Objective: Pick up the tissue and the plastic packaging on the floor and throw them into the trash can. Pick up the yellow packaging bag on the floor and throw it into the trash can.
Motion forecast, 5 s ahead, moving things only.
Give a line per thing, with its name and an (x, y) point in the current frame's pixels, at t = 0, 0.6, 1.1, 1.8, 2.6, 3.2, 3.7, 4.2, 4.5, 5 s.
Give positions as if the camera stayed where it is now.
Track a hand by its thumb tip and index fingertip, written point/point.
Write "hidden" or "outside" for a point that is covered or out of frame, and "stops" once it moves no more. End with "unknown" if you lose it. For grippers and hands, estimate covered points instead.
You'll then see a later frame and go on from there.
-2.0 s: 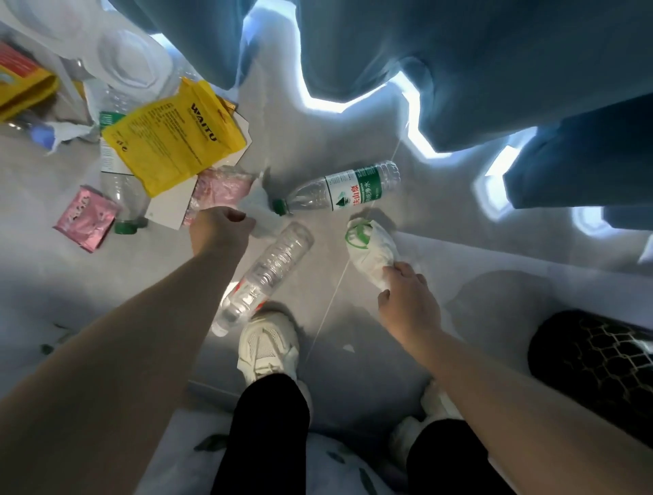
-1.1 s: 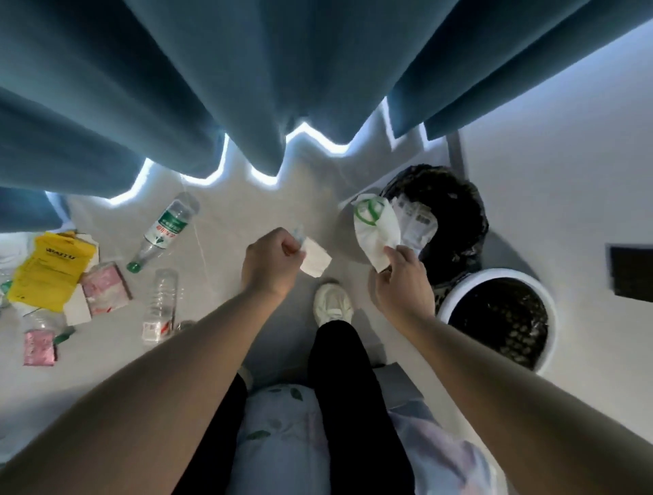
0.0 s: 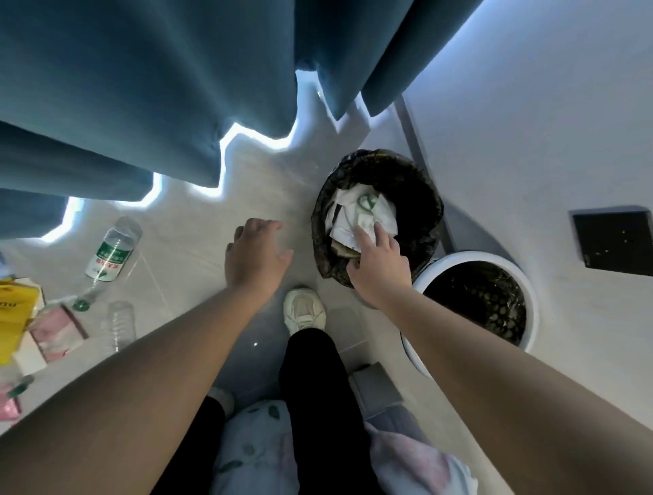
yellow WAITU bag: (12, 318) (12, 318) (12, 318) (12, 318) outside outside outside outside outside (295, 347)
small orange-yellow sachet: hidden hidden hidden hidden outside outside outside outside outside (405, 328)
left hand: (289, 249)/(278, 222) (17, 376)/outside outside outside outside outside outside outside outside (269, 298)/(273, 308)
right hand: (354, 258)/(359, 224) (96, 336)/(89, 290) outside outside (31, 316)/(31, 293) (0, 307)/outside outside outside (53, 483)/outside (416, 313)/(410, 324)

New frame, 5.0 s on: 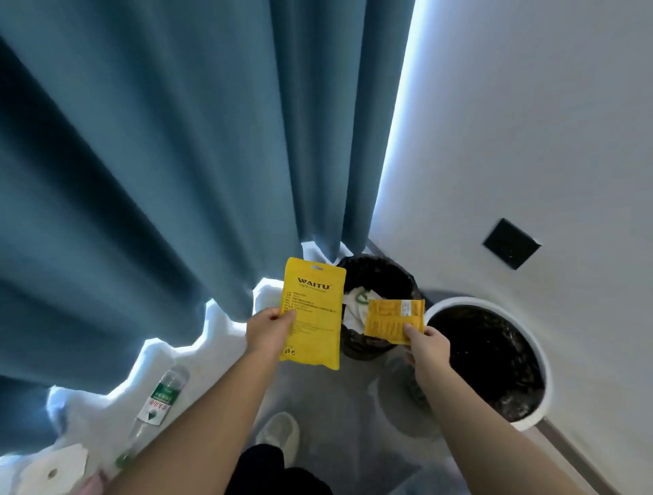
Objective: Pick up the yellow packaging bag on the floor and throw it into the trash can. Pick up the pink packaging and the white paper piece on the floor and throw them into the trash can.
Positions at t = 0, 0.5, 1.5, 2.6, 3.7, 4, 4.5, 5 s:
yellow WAITU bag: (312, 312) (359, 296) stops
small orange-yellow sachet: (394, 319) (395, 298) (401, 309) (397, 317) stops
pink and clear zip bag: outside outside outside outside outside outside outside (49, 462)
left hand: (294, 311)/(297, 314) (344, 289)/(344, 290) (361, 317)/(365, 295) outside outside outside outside outside
right hand: (407, 325)/(406, 333) (402, 302)/(402, 303) (377, 321)/(379, 298) (109, 440)/(105, 380) outside/(74, 482) (86, 494)/(82, 475) outside/(67, 494) (76, 444)/(74, 449)

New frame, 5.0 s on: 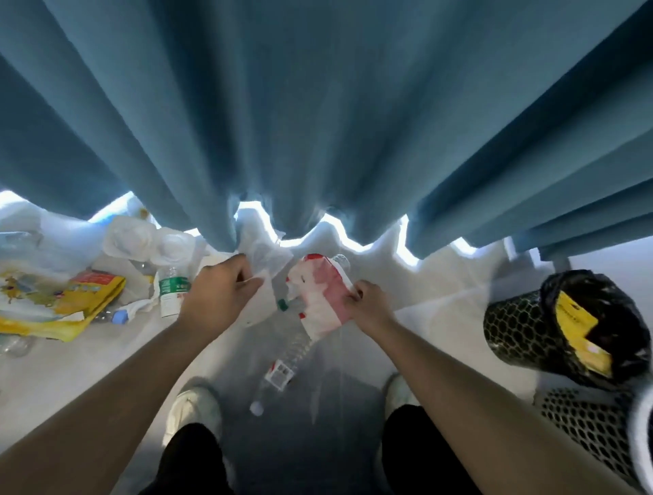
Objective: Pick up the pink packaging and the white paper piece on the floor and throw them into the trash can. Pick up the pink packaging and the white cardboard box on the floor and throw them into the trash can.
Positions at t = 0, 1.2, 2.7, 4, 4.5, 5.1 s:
pink and clear zip bag: (320, 295) outside (578, 326) (574, 334) stops
white rectangular paper card: (259, 301) (648, 331) (543, 315) (543, 315) (543, 315) hidden
left hand: (259, 278)/(240, 286) outside (558, 293)/(571, 278) (606, 343)/(587, 288) (404, 369)/(361, 307) (190, 380)/(121, 329)
right hand: (343, 294)/(358, 303) outside (576, 339)/(610, 325) (629, 345)/(634, 308) (466, 346)/(455, 285) (313, 319)/(302, 260)

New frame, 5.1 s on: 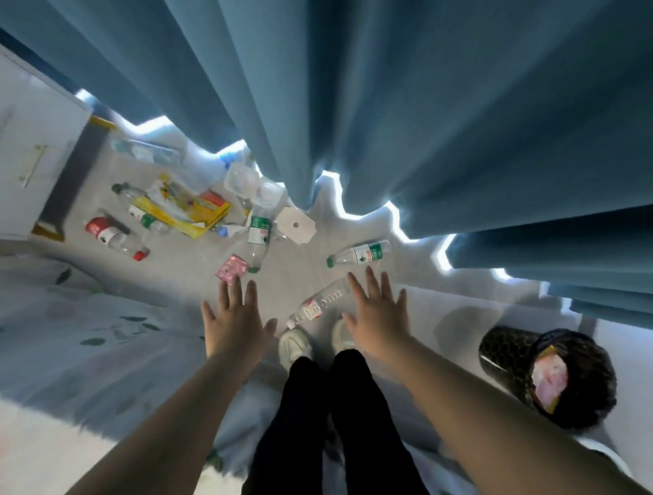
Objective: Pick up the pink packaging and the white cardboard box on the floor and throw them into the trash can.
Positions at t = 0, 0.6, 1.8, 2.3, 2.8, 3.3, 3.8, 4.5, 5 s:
pink foil packet: (232, 268) (232, 268) (237, 278) (240, 281) (237, 282) (226, 302) (398, 329) outside outside
white octagonal cardboard with hole: (295, 226) (295, 226) (295, 241) (293, 247) (297, 251) (375, 273) (579, 381) outside outside
left hand: (276, 313)/(250, 275) (245, 293)/(222, 275) (230, 278)/(229, 277) (235, 282)/(236, 282) (235, 284)/(239, 284) (218, 302)/(217, 306) (393, 320)/(394, 314) outside outside
right hand: (344, 307)/(351, 269) (299, 268)/(303, 241) (295, 238)/(307, 229) (294, 244)/(300, 234) (293, 249)/(305, 241) (383, 274)/(391, 261) (610, 397)/(613, 387) outside outside

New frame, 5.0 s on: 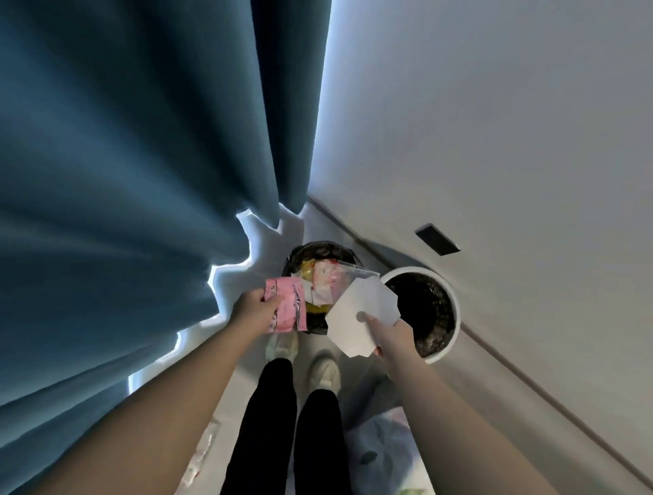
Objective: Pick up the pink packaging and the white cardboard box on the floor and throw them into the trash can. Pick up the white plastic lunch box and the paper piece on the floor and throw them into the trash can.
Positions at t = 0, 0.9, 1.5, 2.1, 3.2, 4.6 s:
pink foil packet: (286, 304) (308, 270) (304, 277) stops
white octagonal cardboard with hole: (361, 315) (326, 287) stops
left hand: (278, 294)/(280, 297) (306, 295)/(309, 273) (306, 305)/(309, 282) (247, 446)/(184, 397) outside outside
right hand: (359, 317)/(372, 314) (334, 306)/(337, 284) (330, 310)/(334, 286) (307, 424)/(309, 353) outside outside

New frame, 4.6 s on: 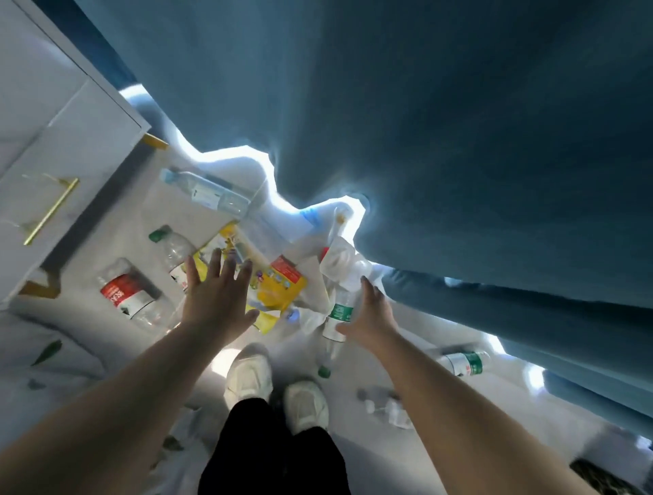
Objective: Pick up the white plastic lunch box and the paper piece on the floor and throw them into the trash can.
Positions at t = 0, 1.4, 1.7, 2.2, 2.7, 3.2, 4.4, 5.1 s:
white plastic lunch box: (345, 265) (338, 254) (336, 259) hidden hidden hidden outside outside
translucent white paper piece: (280, 229) (285, 230) (268, 234) hidden hidden hidden outside outside
left hand: (260, 305)/(250, 253) (270, 232)/(267, 236) (252, 253)/(252, 261) unknown
right hand: (332, 326)/(365, 276) (332, 282)/(358, 251) (330, 296)/(368, 258) unknown

